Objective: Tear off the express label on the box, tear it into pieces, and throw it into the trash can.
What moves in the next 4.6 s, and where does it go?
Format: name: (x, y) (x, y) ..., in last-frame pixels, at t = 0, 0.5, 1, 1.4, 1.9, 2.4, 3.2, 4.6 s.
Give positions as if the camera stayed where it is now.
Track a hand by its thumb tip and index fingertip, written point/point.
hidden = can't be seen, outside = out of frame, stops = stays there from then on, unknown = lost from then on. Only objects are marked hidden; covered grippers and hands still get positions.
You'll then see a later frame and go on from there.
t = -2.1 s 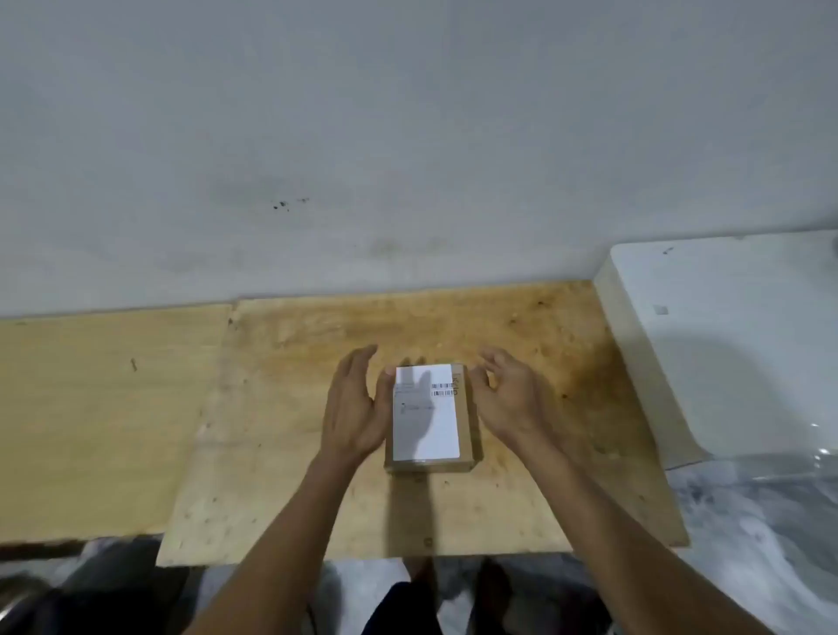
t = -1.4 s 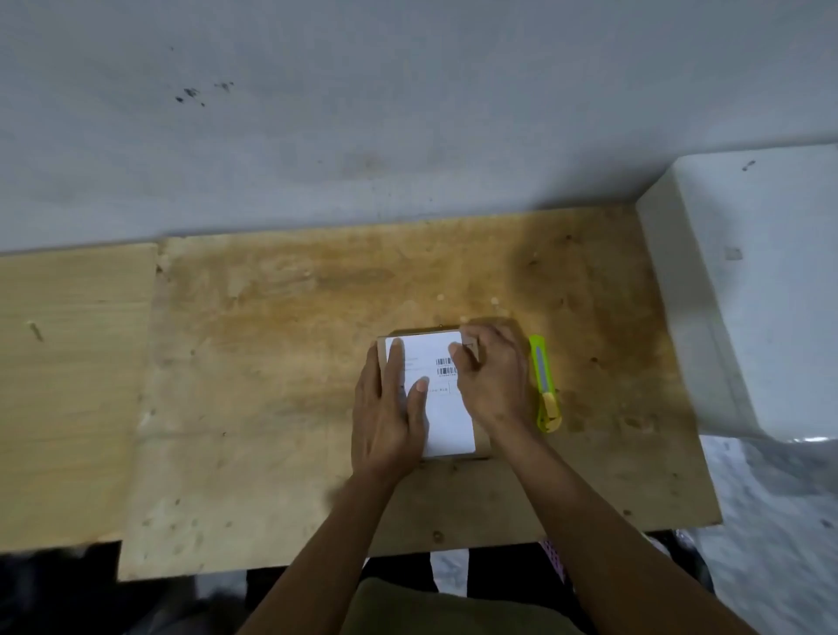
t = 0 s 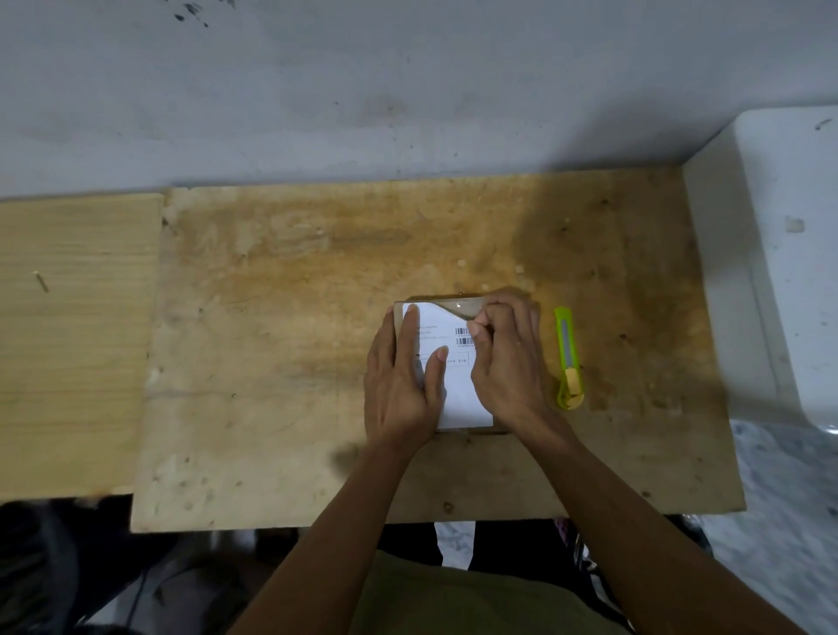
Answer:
white paper shipping label: (446, 367) (450, 367) (452, 365) (454, 365) (453, 366) (455, 374) (469, 389) (612, 390)
left hand: (438, 349)/(409, 308) (436, 351)/(398, 311) (407, 347)/(392, 312) (396, 346)/(392, 311) (402, 346)/(394, 311) (402, 347)/(392, 312) (411, 339)/(396, 299) (631, 378)/(624, 364)
right hand: (480, 326)/(480, 330) (473, 316)/(472, 322) (496, 316)/(492, 322) (498, 316)/(491, 319) (487, 313)/(490, 307) (471, 347)/(474, 336) (514, 354)/(506, 368) (669, 379)/(652, 356)

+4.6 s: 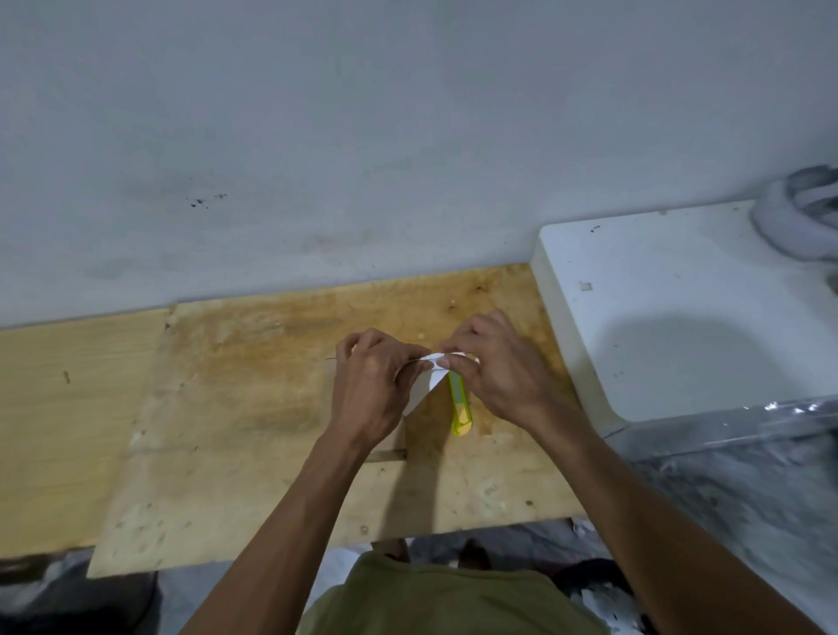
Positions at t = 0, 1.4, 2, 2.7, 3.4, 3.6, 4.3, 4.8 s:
white paper shipping label: (428, 377) (378, 334) (354, 354) (445, 424) (713, 581) outside outside outside
left hand: (425, 361)/(427, 356) (362, 313)/(372, 306) (341, 331)/(351, 322) (457, 385)/(447, 397) (701, 529)/(694, 522) (748, 611)/(747, 613) outside outside
right hand: (442, 356)/(439, 348) (411, 314)/(406, 307) (361, 345)/(370, 334) (476, 403)/(478, 408) outside outside outside outside

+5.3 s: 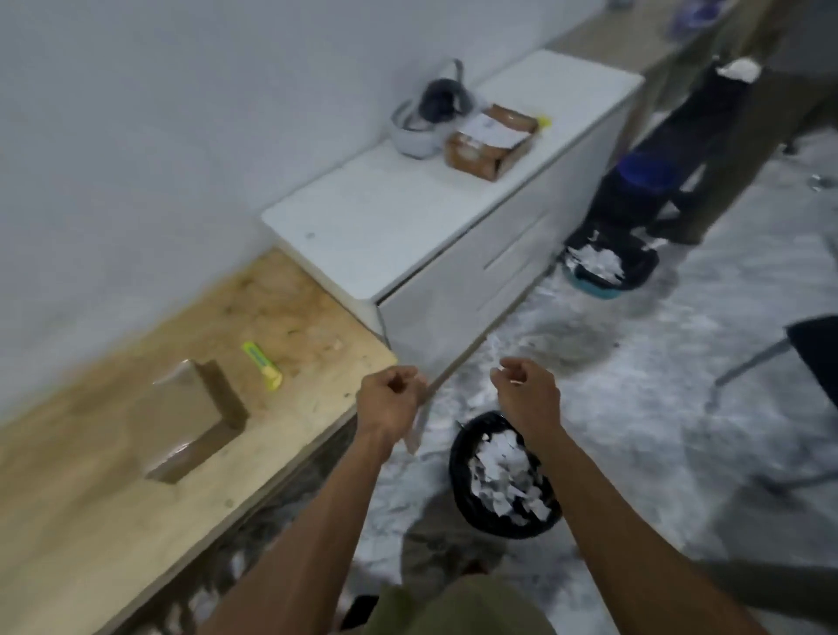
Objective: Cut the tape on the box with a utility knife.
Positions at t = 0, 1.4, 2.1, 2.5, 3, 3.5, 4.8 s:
green and yellow utility knife: (262, 365) (259, 361) (240, 345) (172, 351) (171, 359) (154, 377) (180, 356)
left hand: (420, 378)/(417, 379) (142, 405)/(118, 409) (146, 397)/(126, 398) (144, 406)/(126, 401) stops
right hand: (496, 372)/(499, 365) (242, 356)/(248, 346) (222, 345)/(222, 338) (159, 354)/(156, 359) (160, 357)/(143, 352) (140, 371)/(123, 371) (165, 352)/(145, 356)

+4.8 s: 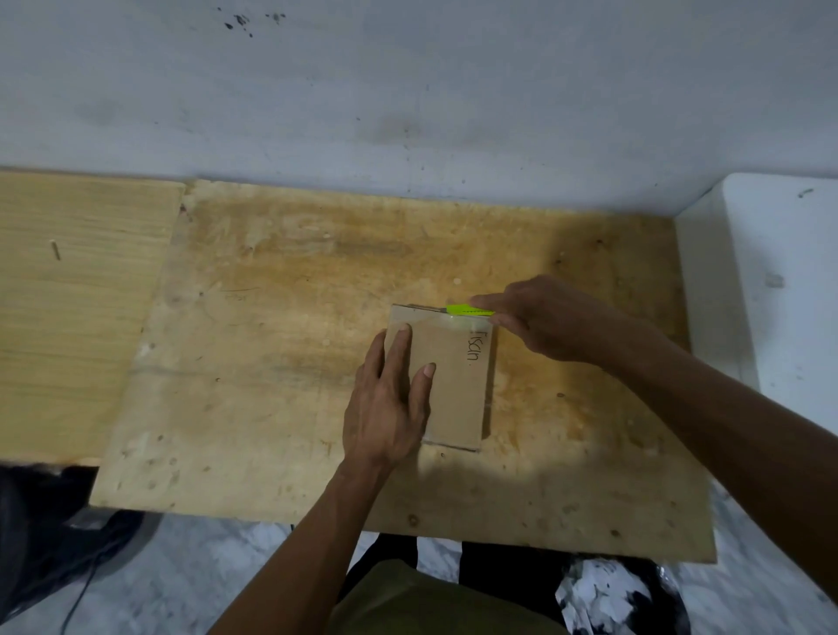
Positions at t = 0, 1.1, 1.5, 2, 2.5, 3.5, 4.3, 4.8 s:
green and yellow utility knife: (490, 313) (559, 323) (529, 380) (551, 390) (536, 325) (533, 371) (525, 372) (520, 384)
left hand: (426, 364)/(401, 322) (427, 365)/(401, 323) (442, 351)/(383, 292) (409, 343)/(392, 310) (400, 374)/(371, 350) (458, 361)/(432, 306) stops
right hand: (491, 312)/(464, 290) (566, 329)/(549, 309) (490, 396)/(509, 392) (483, 395)/(514, 405) (479, 354)/(506, 343) (533, 375)/(546, 339) (527, 375)/(536, 340) (520, 398)/(535, 350)

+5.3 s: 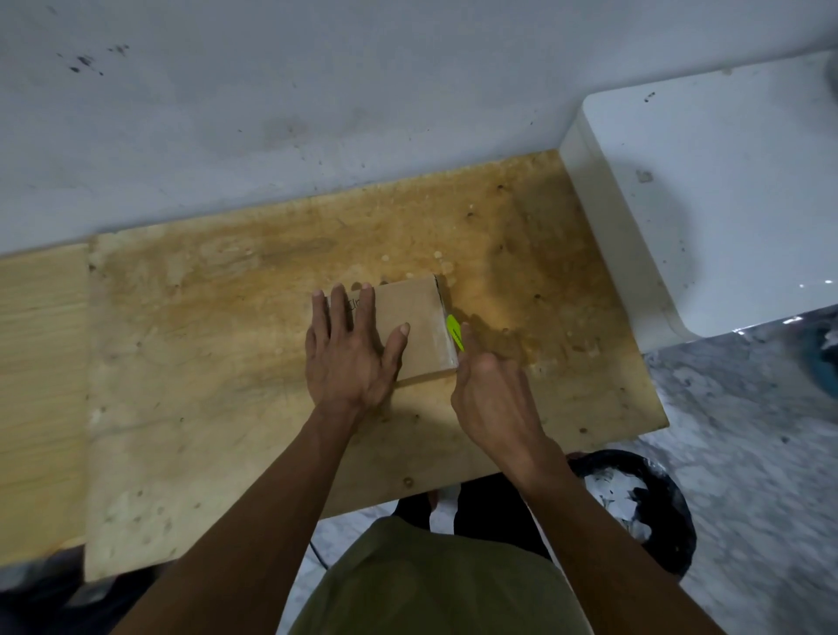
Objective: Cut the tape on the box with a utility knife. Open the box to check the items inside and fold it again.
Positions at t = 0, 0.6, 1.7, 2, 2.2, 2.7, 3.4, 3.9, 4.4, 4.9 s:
small cardboard box: (390, 335) (390, 335) (390, 335) (390, 335) (390, 335) (386, 339) (378, 355) (372, 354) (364, 314) (364, 299)
green and yellow utility knife: (461, 346) (466, 363) (532, 311) (518, 308) (507, 305) stops
left hand: (400, 323)/(361, 285) (401, 324)/(362, 286) (402, 328)/(364, 285) (401, 326)/(364, 285) (401, 326)/(363, 284) (387, 323)/(346, 282) (307, 371)/(291, 346) (294, 360)/(298, 328) (269, 269)/(308, 268) (282, 252)/(296, 245)
right hand: (465, 362)/(464, 313) (476, 385)/(472, 334) (537, 314)/(527, 307) (518, 315)/(515, 301) (507, 313)/(510, 307) (448, 319)/(448, 291) (453, 337)/(463, 317) (438, 324)/(428, 301) (412, 240)/(408, 221) (415, 191)/(405, 222)

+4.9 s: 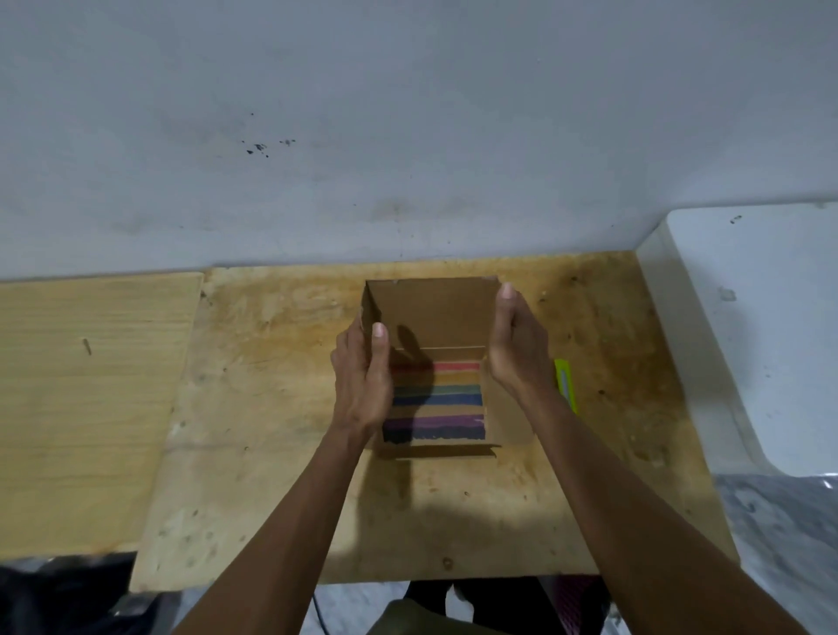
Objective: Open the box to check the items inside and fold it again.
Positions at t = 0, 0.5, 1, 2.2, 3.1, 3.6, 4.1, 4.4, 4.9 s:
small cardboard box: (436, 368) (435, 359) (438, 381) (436, 398) (439, 400) (439, 393) (437, 445) (436, 468) (438, 481)
left hand: (379, 320)/(387, 311) (418, 318)/(375, 283) (414, 355)/(393, 320) (416, 470)/(377, 415) (361, 306)/(358, 315) (355, 326)/(370, 329) (364, 365)/(387, 387) (392, 448)/(399, 429) (419, 489)/(407, 442)
right hand: (508, 286)/(490, 308) (479, 301)/(491, 270) (460, 348)/(477, 315) (455, 477)/(488, 412) (497, 302)/(486, 310) (511, 305)/(497, 313) (509, 376)/(487, 378) (490, 454)/(478, 422) (478, 479)/(474, 434)

